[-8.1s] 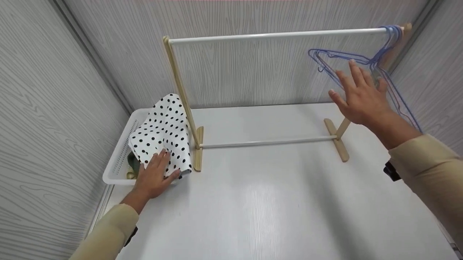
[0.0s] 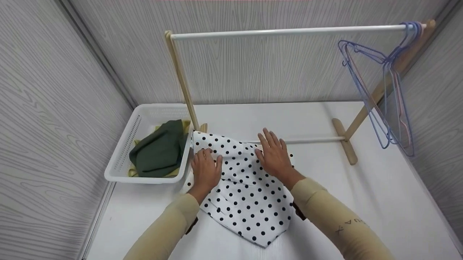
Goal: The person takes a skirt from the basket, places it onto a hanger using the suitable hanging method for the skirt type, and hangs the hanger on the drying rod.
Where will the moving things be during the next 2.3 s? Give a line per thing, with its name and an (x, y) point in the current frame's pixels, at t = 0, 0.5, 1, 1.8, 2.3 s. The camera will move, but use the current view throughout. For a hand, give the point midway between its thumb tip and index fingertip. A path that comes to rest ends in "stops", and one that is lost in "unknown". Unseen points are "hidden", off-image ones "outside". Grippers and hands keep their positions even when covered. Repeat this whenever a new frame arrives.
left hand: (213, 150) (198, 167) (194, 168) (198, 174) (195, 170)
right hand: (255, 138) (260, 162) (260, 161) (260, 164) (261, 167)

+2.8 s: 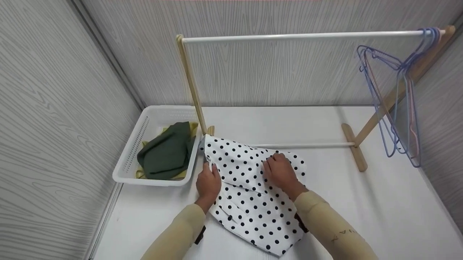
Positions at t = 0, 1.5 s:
white polka-dot skirt: (250, 191) (259, 197)
left hand: (210, 162) (244, 144)
right hand: (263, 160) (259, 140)

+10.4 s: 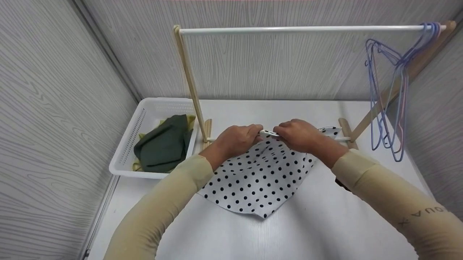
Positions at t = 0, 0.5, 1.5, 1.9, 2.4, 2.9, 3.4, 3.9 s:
white polka-dot skirt: (260, 176) (262, 177) (261, 176) (263, 176) (264, 174) (264, 174) (269, 168) (270, 167)
left hand: (258, 130) (257, 131) (250, 130) (247, 132) (242, 135) (242, 134) (235, 136) (234, 135)
right hand: (274, 135) (270, 130) (278, 125) (283, 126) (291, 125) (292, 124) (302, 120) (304, 119)

